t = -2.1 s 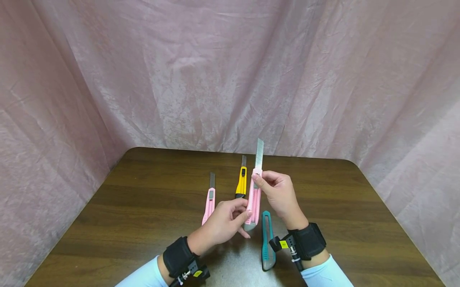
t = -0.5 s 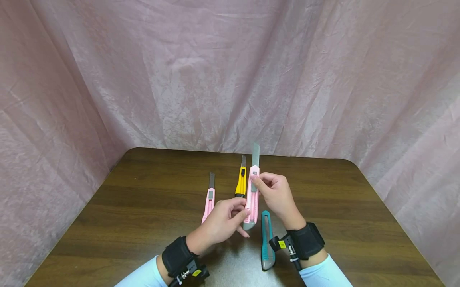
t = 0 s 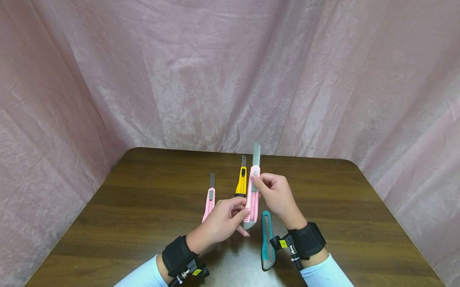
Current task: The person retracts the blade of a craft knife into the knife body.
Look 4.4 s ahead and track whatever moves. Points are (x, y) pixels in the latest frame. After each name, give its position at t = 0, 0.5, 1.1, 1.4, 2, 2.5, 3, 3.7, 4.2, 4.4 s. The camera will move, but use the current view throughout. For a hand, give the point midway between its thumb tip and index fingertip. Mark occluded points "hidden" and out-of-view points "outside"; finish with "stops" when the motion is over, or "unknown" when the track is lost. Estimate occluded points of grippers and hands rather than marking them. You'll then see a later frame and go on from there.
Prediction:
right hand: (249, 181) (249, 182) (248, 183) (247, 184) (246, 186) (245, 186) (245, 188) stops

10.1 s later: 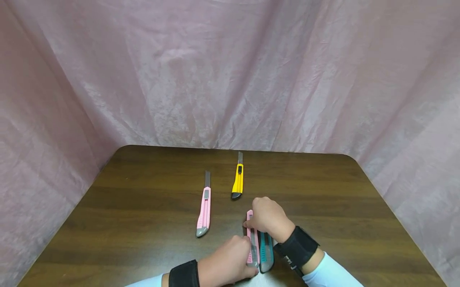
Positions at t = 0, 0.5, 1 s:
left hand: (251, 265) (252, 265) (245, 235)
right hand: (248, 222) (248, 222) (251, 208)

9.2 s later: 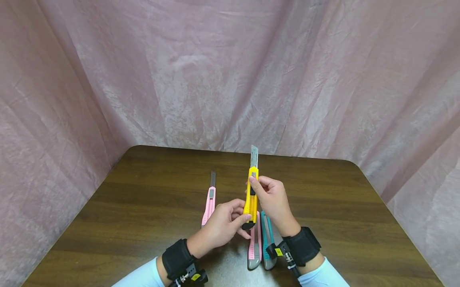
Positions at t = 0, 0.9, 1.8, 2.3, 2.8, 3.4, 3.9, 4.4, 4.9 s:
left hand: (251, 212) (250, 211) (249, 210) (248, 208) (247, 206) stops
right hand: (246, 181) (247, 184) (245, 185) (244, 185) (243, 185) (242, 186) (242, 189) stops

